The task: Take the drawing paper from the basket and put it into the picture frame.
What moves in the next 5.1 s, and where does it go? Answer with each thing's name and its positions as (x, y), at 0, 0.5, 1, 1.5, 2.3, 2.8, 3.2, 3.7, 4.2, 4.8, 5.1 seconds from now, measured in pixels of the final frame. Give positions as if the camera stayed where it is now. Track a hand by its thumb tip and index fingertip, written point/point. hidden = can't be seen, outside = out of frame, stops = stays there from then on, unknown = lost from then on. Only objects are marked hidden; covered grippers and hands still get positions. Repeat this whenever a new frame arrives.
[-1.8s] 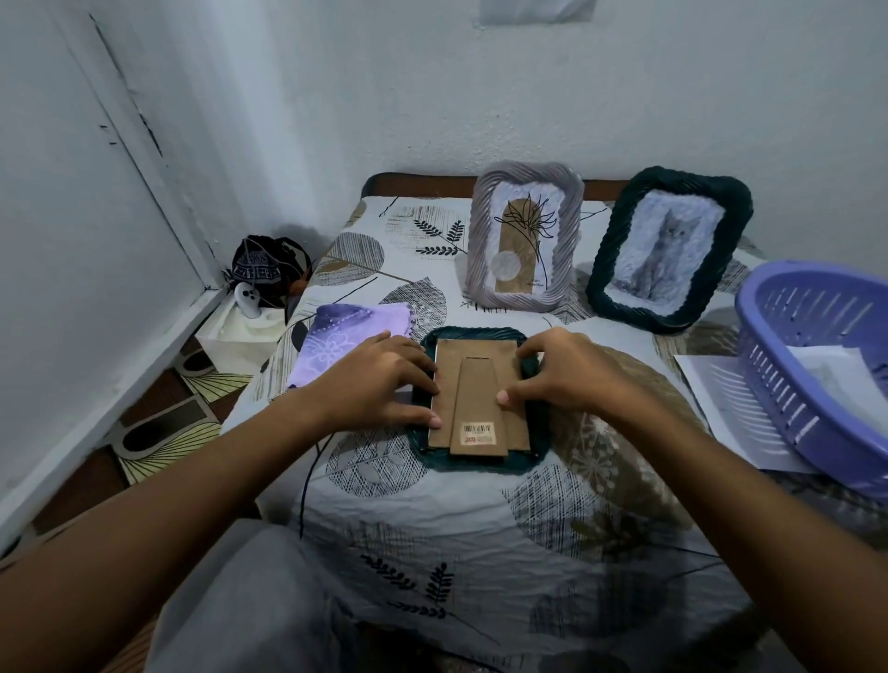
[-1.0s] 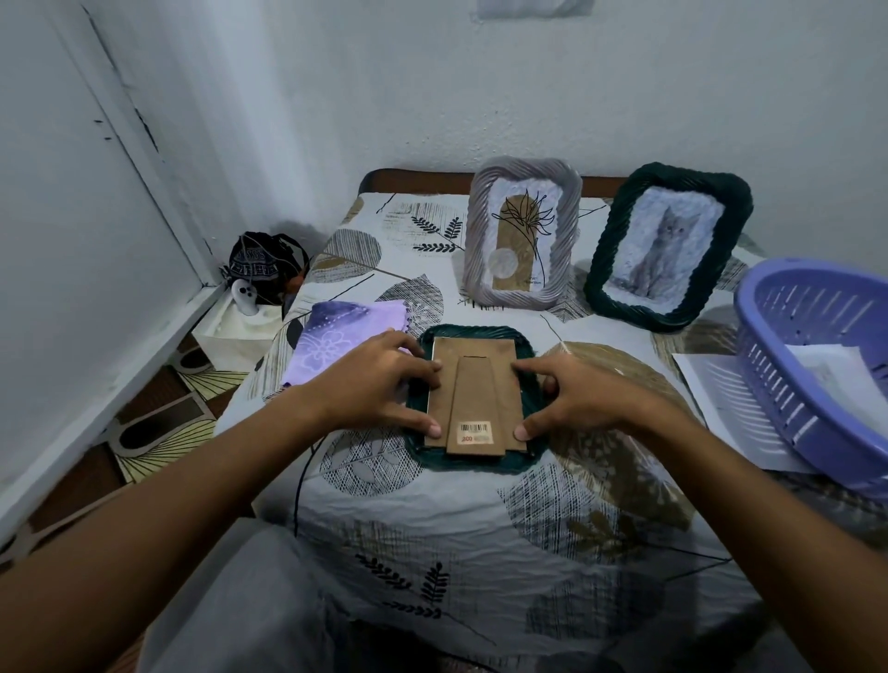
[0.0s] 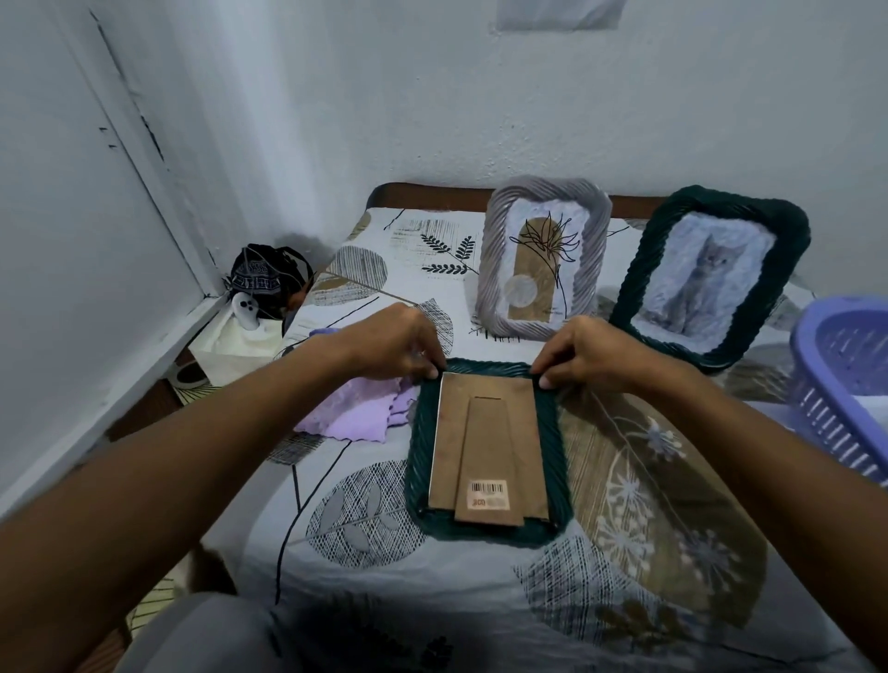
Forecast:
left hand: (440, 374)/(449, 366) (443, 373)/(450, 365) (443, 372)/(448, 365) (437, 371)/(447, 358) (453, 541)/(422, 490) (451, 536)/(425, 490) (450, 535)/(429, 490) (450, 535)/(429, 493) (451, 539)/(428, 485) (451, 538)/(432, 492) (454, 542)/(432, 492)
right hand: (541, 383)/(529, 374) (535, 380)/(535, 379) (532, 376)/(534, 377) (535, 385)/(531, 374) (527, 539)/(551, 495) (532, 535)/(553, 491) (533, 536)/(549, 491) (535, 539)/(547, 493) (535, 537)/(557, 480) (536, 538)/(546, 492) (535, 540)/(545, 493)

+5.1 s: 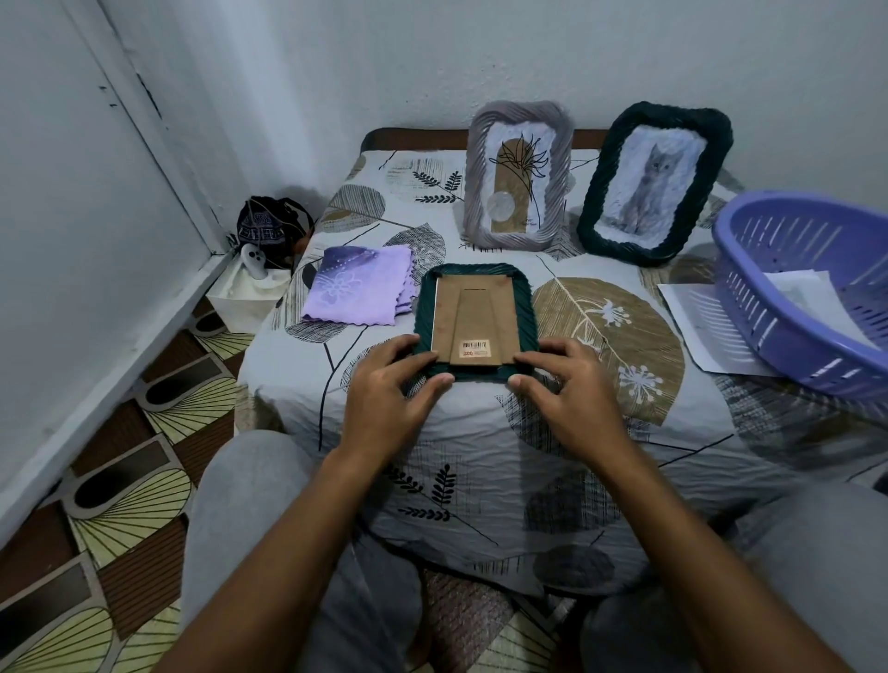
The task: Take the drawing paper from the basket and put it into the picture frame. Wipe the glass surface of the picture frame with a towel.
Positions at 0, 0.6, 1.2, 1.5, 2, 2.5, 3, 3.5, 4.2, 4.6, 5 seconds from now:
green picture frame with rose drawing: (476, 322) (480, 321) (555, 220) (548, 243) (535, 298) (526, 311) (516, 313) stops
purple towel: (358, 284) (358, 284) (358, 284) (358, 284) (358, 284) (358, 284) (358, 284) (359, 287) (433, 254) (534, 250) (607, 239)
left hand: (451, 375)/(434, 354) (459, 264)/(436, 262) (538, 131)/(550, 164) (472, 172)/(520, 185) (450, 233)/(473, 262) (446, 233)/(469, 292) (434, 224)/(444, 276) (295, 222)/(317, 251) (400, 198)/(421, 221) (514, 184)/(521, 216) (488, 281)/(464, 258)
right hand: (512, 376)/(519, 348) (531, 303)/(529, 298) (518, 218)/(526, 166) (560, 172)/(567, 172) (585, 290)/(569, 277) (571, 270)/(571, 296) (538, 265)/(547, 288) (388, 255)/(401, 228) (450, 185)/(434, 210) (587, 201)/(522, 230) (564, 204)/(597, 224)

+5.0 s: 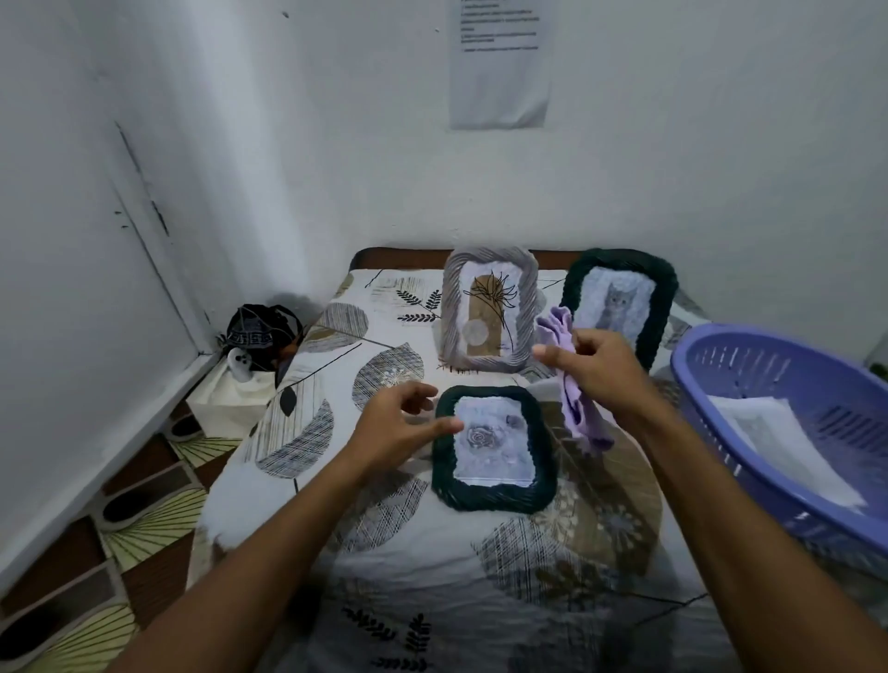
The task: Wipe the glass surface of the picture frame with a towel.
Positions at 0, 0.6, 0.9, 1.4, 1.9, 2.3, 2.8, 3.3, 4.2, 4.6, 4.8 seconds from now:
purple towel: (572, 382) (514, 410) (507, 417) (507, 411) (517, 411) (546, 420) (536, 417) (548, 418) (510, 414) stops
left hand: (460, 422)/(439, 389) (459, 503)/(444, 411) (462, 503)/(447, 414) (461, 503)/(448, 416) (458, 500)/(449, 415) (464, 503)/(450, 415) (459, 502)/(449, 415) (469, 505)/(451, 415) (462, 507)/(450, 415) stops
right hand: (530, 348)/(562, 365) (456, 403)/(467, 390) (460, 426)/(459, 397) (463, 413)/(461, 387) (472, 412)/(471, 387) (507, 422)/(505, 408) (500, 426)/(494, 411) (518, 413)/(516, 401) (468, 425)/(457, 405) (466, 418)/(460, 400) (472, 423)/(463, 406)

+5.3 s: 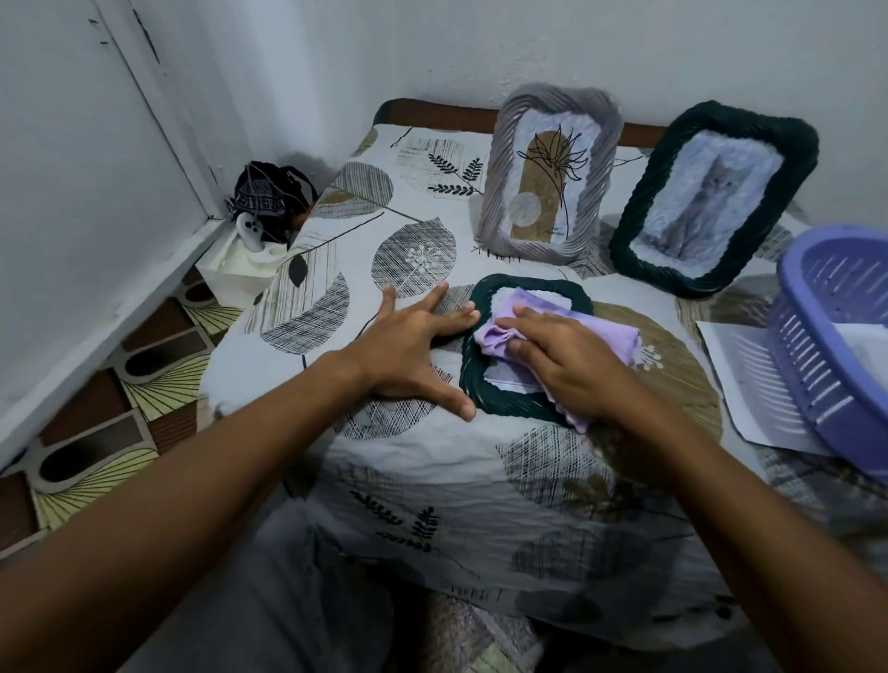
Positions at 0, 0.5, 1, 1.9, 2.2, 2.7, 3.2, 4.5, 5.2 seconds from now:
purple towel: (558, 341) (562, 371) (567, 377) (572, 388) (569, 384) (565, 394) (577, 403) (591, 355) (623, 384)
left hand: (478, 414)/(483, 307) (481, 411)/(479, 307) (479, 416)/(482, 308) (491, 409)/(481, 308) (488, 409)/(482, 311) (482, 401)/(481, 309) (483, 407)/(482, 310) (499, 410)/(484, 309) (497, 413)/(486, 309)
right hand: (508, 340)/(493, 315) (516, 382)/(497, 363) (515, 382)/(493, 367) (514, 395)/(502, 360) (504, 393)/(492, 343) (499, 443)/(492, 352) (524, 462)/(515, 353) (518, 398)/(512, 332) (548, 385)/(548, 328)

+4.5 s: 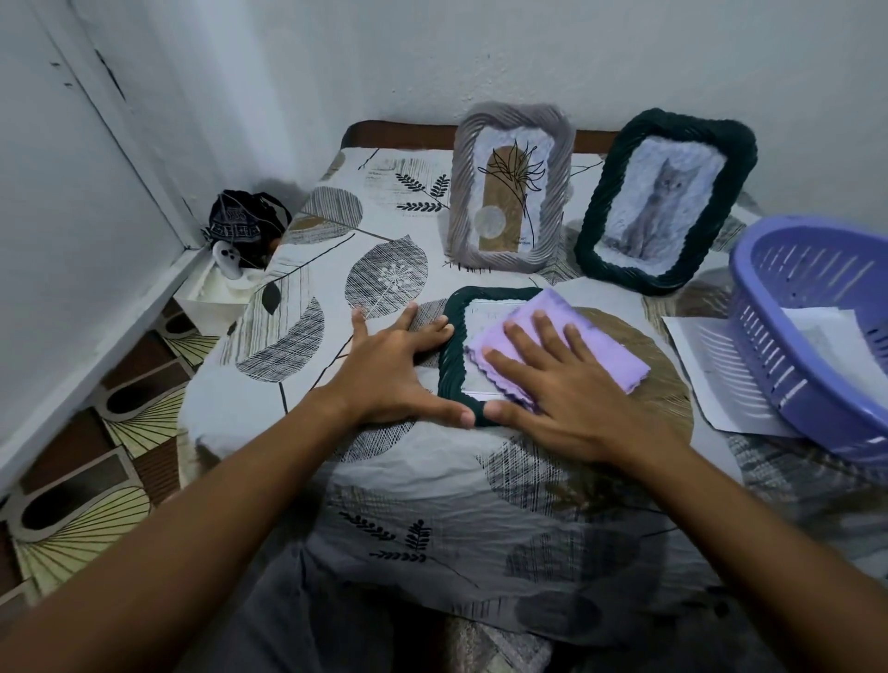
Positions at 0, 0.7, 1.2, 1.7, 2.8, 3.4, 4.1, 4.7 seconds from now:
purple towel: (558, 357) (590, 382) (583, 367) (585, 337) (593, 363) (583, 365) (597, 426) (615, 428)
right hand: (489, 404)/(483, 340) (515, 389)/(518, 333) (517, 353)/(531, 313) (489, 331)/(524, 291) (509, 356)/(537, 310) (512, 337)/(536, 304) (527, 427)/(500, 380) (544, 413)/(518, 389)

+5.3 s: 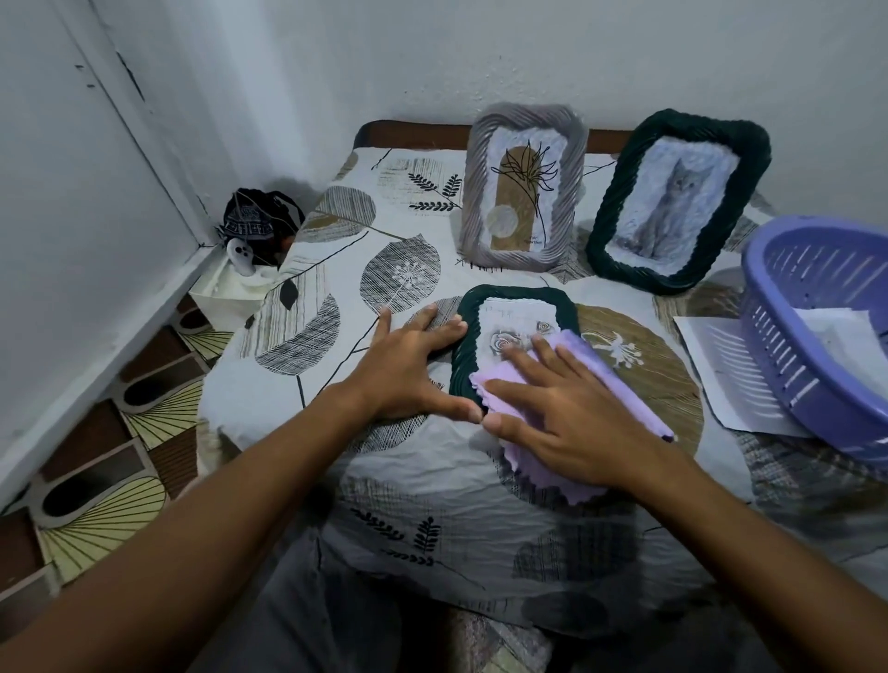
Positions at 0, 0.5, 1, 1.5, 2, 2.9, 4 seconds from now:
purple towel: (565, 413) (566, 413) (566, 415) (603, 417) (593, 412) (576, 358) (560, 375)
right hand: (486, 415)/(472, 369) (487, 407)/(465, 371) (488, 412)/(466, 372) (544, 398)/(525, 359) (543, 385)/(536, 332) (520, 377)/(521, 322) (514, 402)/(506, 350)

